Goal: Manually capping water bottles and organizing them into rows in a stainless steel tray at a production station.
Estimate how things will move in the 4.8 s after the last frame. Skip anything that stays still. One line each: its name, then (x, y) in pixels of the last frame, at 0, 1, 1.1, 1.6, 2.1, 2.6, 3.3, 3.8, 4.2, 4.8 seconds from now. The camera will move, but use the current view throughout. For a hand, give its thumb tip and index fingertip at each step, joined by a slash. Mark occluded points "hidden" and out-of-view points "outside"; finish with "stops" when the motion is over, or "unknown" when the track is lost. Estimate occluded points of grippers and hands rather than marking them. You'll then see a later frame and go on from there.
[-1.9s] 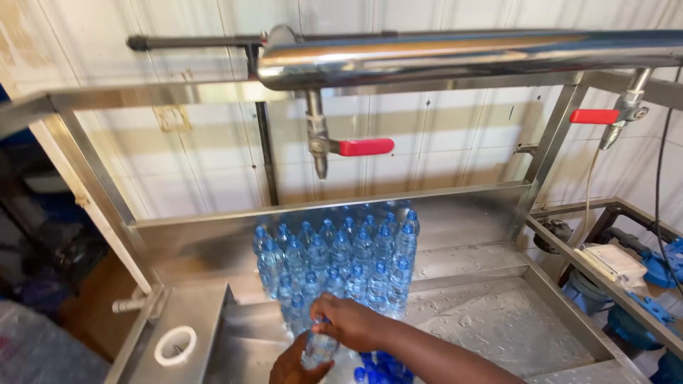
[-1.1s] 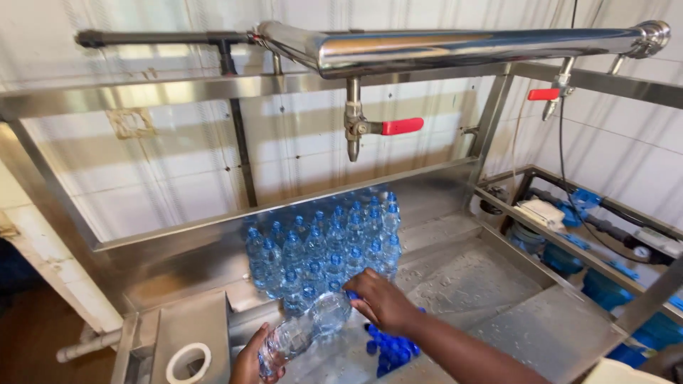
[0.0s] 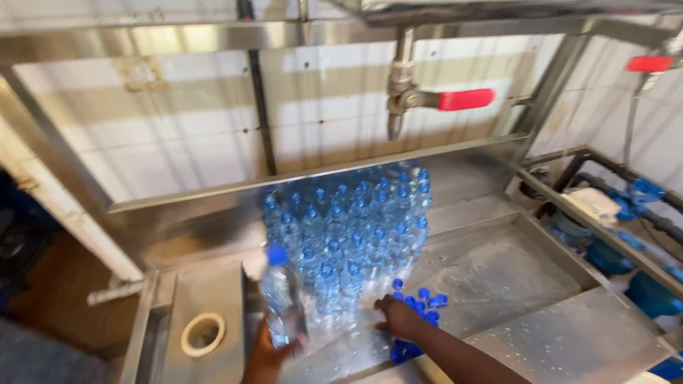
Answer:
clear plastic water bottle: (284, 301) (166, 256) stops
clear plastic water bottle: (351, 286) (329, 295) (328, 294) (324, 311) (320, 313) (314, 303) (202, 258) (202, 251) (208, 251) (208, 251)
clear plastic water bottle: hidden hidden hidden hidden hidden hidden (350, 290) (350, 290) (350, 294) (333, 308)
left hand: (303, 338)/(285, 311) (188, 296)/(158, 295) (210, 305)/(189, 304) (289, 307)/(287, 311) (278, 307)/(281, 315) (308, 329)/(285, 291) (231, 269)/(202, 267) (238, 270)/(189, 277) (291, 303)/(281, 310) (294, 294)/(304, 312)
right hand: (376, 328)/(373, 308) (321, 278)/(325, 271) (319, 282)/(326, 281) (364, 267)/(352, 287) (366, 266)/(378, 295) (361, 265)/(358, 286) (384, 322)/(382, 310) (349, 264)/(349, 252) (345, 284)/(353, 283) (375, 284)/(385, 286)

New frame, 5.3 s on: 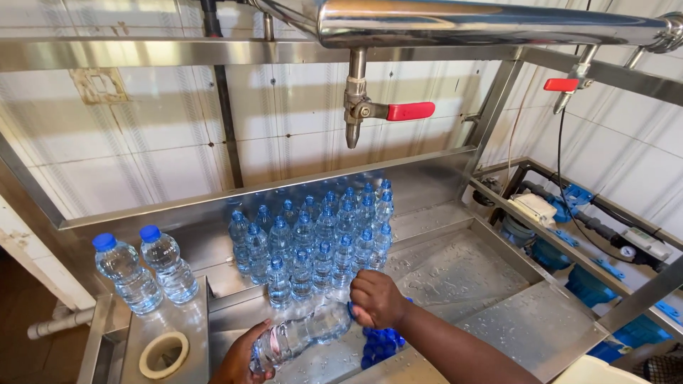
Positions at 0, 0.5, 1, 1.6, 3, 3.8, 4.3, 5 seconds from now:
clear plastic water bottle: (302, 334) (300, 316) (131, 318) (122, 308) stops
clear plastic water bottle: (279, 285) (279, 285) (279, 285) (279, 285) (280, 313) (258, 315) (178, 289) (163, 291)
left hand: (282, 361)/(268, 322) (302, 361)/(281, 323) (173, 330)/(136, 321) (169, 328)/(129, 318) (239, 315)/(241, 316) (212, 322)/(221, 327) (211, 324)/(202, 312) (253, 318)/(243, 303)
right hand: (352, 308)/(359, 303) (365, 251)/(342, 295) (361, 366)/(367, 354) (342, 348)/(331, 324) (327, 266)/(315, 260) (295, 262)/(314, 282) (168, 266)/(178, 251) (367, 336)/(363, 325)

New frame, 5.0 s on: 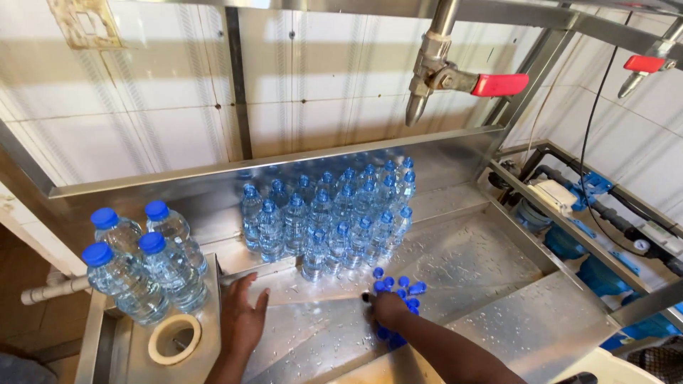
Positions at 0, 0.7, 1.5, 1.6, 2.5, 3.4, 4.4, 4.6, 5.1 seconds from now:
clear plastic water bottle: (316, 257) (310, 252) (282, 305) (290, 314) (299, 325) (215, 346) (131, 340) stops
clear plastic water bottle: hidden hidden hidden hidden hidden hidden (272, 227) (271, 240) (285, 327)
left hand: (266, 290)/(255, 275) (258, 295)/(252, 285) (221, 306)/(238, 310) (236, 309)/(252, 317) (246, 303)/(258, 314) outside/(227, 344) (174, 357)/(94, 355) (158, 367)/(126, 369) (240, 326)/(234, 315)
right hand: (373, 311)/(369, 299) (302, 241)/(308, 240) (324, 274)/(331, 262) (341, 275)/(338, 277) (353, 302)/(347, 279) (372, 321)/(372, 313) (264, 206)/(268, 198) (277, 233)/(275, 234) (326, 259)/(307, 280)

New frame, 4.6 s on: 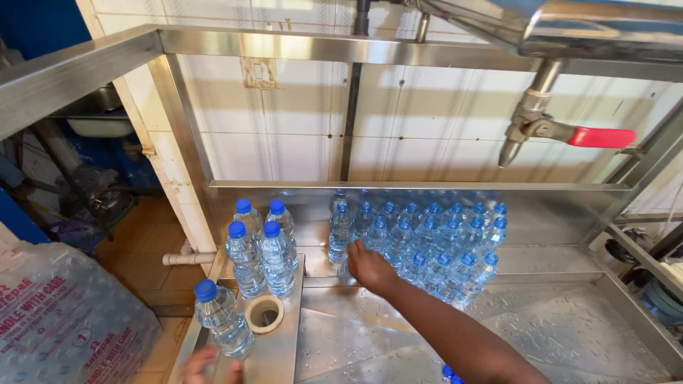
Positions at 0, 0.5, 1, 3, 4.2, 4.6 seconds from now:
clear plastic water bottle: (349, 267) (348, 354) (327, 365) (275, 335) stops
clear plastic water bottle: (340, 229) (340, 229) (340, 229) (351, 235) (377, 366) (394, 360)
left hand: (237, 353)/(216, 346) (308, 338)/(304, 327) (288, 346)/(283, 351) outside/(295, 372) (308, 349)/(302, 348) (340, 361)/(331, 351)
right hand: (354, 262)/(353, 263) (396, 298)/(374, 315) (374, 299)/(363, 317) (341, 215)/(348, 211) (414, 318)/(414, 334) (424, 303)/(440, 330)

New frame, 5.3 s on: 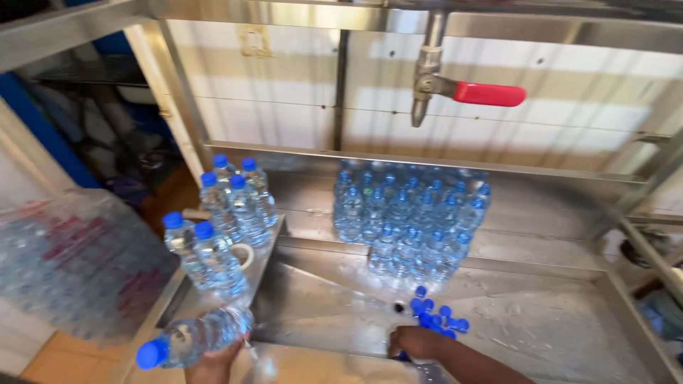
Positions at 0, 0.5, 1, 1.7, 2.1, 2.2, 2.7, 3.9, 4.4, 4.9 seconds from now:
clear plastic water bottle: (200, 336) (167, 282) (171, 270) stops
clear plastic water bottle: hidden (351, 216) (345, 217) (345, 220) (313, 295) (321, 303) (312, 315) (225, 304) (205, 297) (208, 284)
left hand: (241, 338)/(236, 313) (205, 303)/(171, 294) (181, 302)/(124, 309) (262, 311)/(251, 297) (271, 298)/(282, 303) (291, 306)/(290, 308) (274, 301)/(283, 316) (248, 310)/(206, 300) (240, 309)/(191, 313) (274, 323)/(265, 318)
right hand: (391, 357)/(385, 360) (386, 322)/(393, 318) (342, 194)/(345, 184) (335, 206)/(340, 203) (347, 245)/(339, 248) (355, 254)/(343, 269) (357, 283)/(363, 292) (403, 296)/(407, 295) (378, 233)/(385, 229) (369, 244)/(376, 248)

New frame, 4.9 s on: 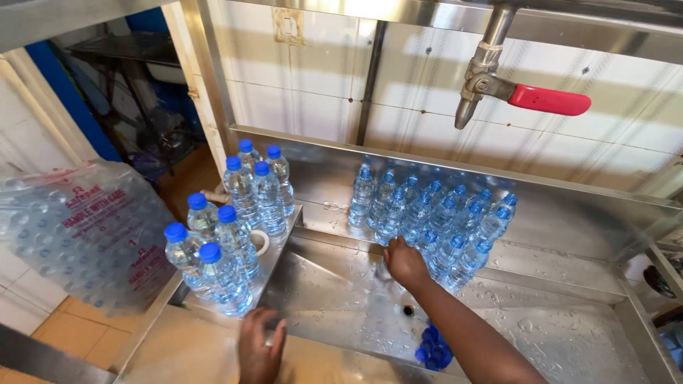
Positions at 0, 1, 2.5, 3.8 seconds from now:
clear plastic water bottle: (385, 265) (357, 317) hidden (141, 304)
clear plastic water bottle: (362, 196) (362, 196) (356, 197) (319, 326)
left hand: (282, 322)/(273, 315) (311, 296)/(313, 311) unknown
right hand: (384, 251)/(391, 254) (392, 280)/(390, 302) (362, 175)/(369, 171) (368, 300)/(366, 296)

